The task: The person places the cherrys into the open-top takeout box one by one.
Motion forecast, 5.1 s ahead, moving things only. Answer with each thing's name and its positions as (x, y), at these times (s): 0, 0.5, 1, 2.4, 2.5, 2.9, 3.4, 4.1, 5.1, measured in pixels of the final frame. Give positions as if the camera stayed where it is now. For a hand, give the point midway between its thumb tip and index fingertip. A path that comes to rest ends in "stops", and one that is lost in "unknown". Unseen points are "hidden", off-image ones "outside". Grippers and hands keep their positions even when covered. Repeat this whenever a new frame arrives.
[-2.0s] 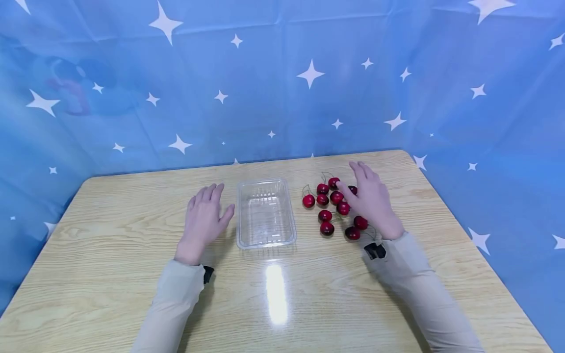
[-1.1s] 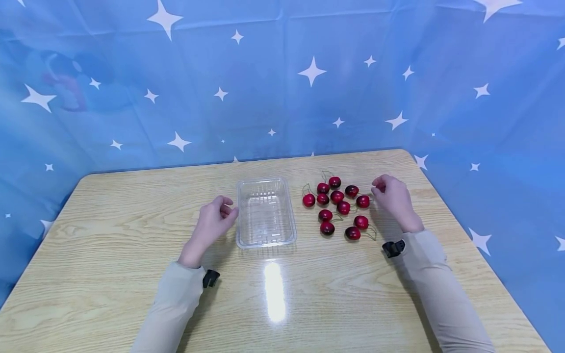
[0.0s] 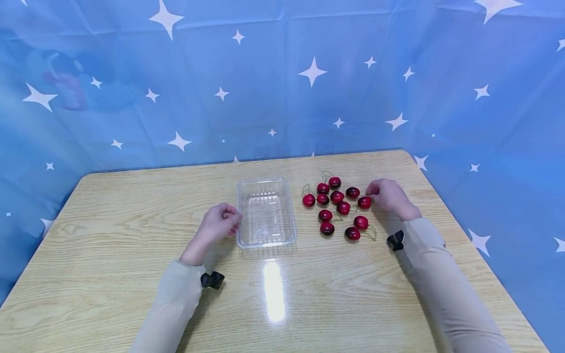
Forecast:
pair of red cherries: (358, 198) (358, 197) (360, 197) (342, 189) (339, 189) (328, 188) (312, 186) (288, 191) (257, 199)
right hand: (378, 196) (378, 198) (381, 199) (364, 192) (362, 192) (351, 190) (335, 190) (310, 194) (276, 201)

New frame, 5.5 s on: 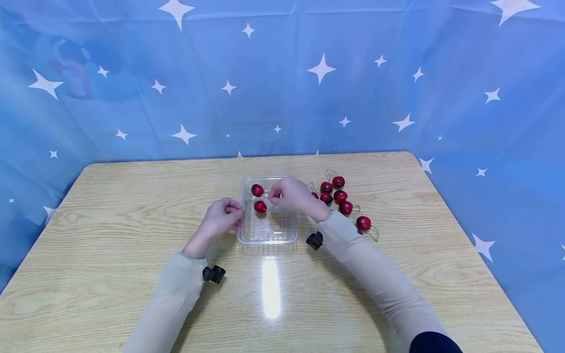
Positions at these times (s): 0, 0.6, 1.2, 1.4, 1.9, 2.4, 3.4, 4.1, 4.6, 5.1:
right hand: (277, 200) (278, 203) (273, 197) (275, 194) (286, 191) (303, 190) (345, 192) (369, 203) (378, 212) (380, 225)

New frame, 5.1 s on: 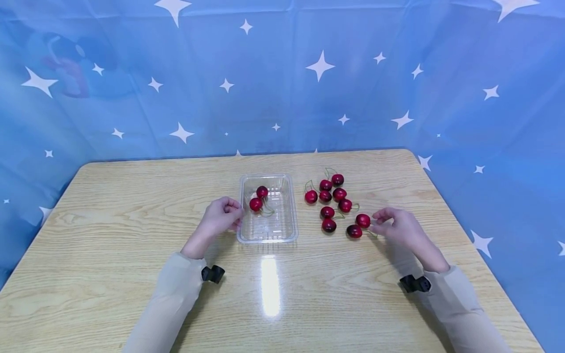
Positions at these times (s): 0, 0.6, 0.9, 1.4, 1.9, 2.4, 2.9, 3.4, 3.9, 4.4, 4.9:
pair of red cherries: (358, 226) (358, 226) (358, 225) (356, 223) (353, 219) (350, 218) (345, 211) (331, 203) (325, 194) (314, 189) (299, 186)
right hand: (380, 223) (379, 231) (379, 231) (378, 234) (375, 232) (372, 229) (366, 221) (352, 212) (347, 205) (336, 200) (320, 196)

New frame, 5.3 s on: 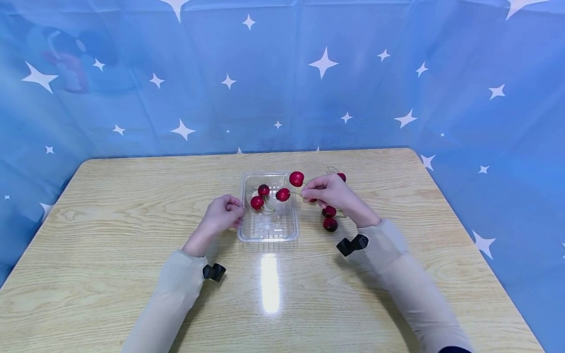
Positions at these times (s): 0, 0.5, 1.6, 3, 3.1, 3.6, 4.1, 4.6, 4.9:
pair of red cherries: (290, 186) (283, 191) (280, 205) (278, 213) stops
right hand: (309, 194) (299, 194) (295, 192) (315, 191) (317, 191) (328, 190) (339, 189) (351, 189) (358, 189)

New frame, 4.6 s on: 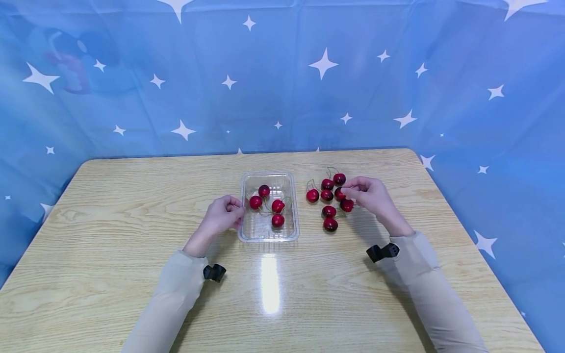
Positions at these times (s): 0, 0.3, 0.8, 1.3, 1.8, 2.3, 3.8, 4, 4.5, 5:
pair of red cherries: (343, 200) (343, 200) (343, 200) (343, 200) (344, 199) (346, 198) (337, 191) (332, 188) (322, 184) (308, 181)
right hand: (350, 189) (358, 189) (363, 191) (365, 199) (365, 204) (366, 206) (356, 202) (351, 200) (340, 196) (328, 193)

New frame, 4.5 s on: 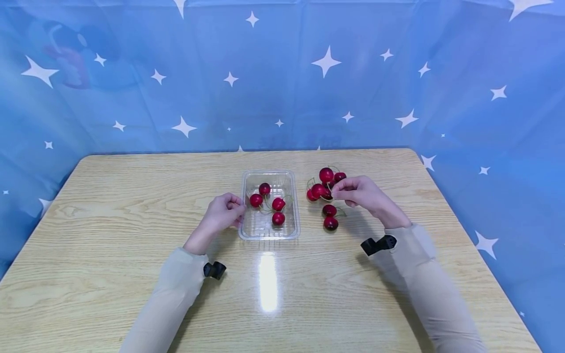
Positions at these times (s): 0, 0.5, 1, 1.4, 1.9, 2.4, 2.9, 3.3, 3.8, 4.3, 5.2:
pair of red cherries: (323, 183) (310, 180) (297, 181) (285, 186) (270, 196) (262, 204) (261, 209) (262, 212) (262, 221) stops
right hand: (341, 195) (329, 192) (316, 193) (305, 197) (291, 205) (283, 210) (282, 213) (283, 215) (282, 211) (290, 198) (312, 192)

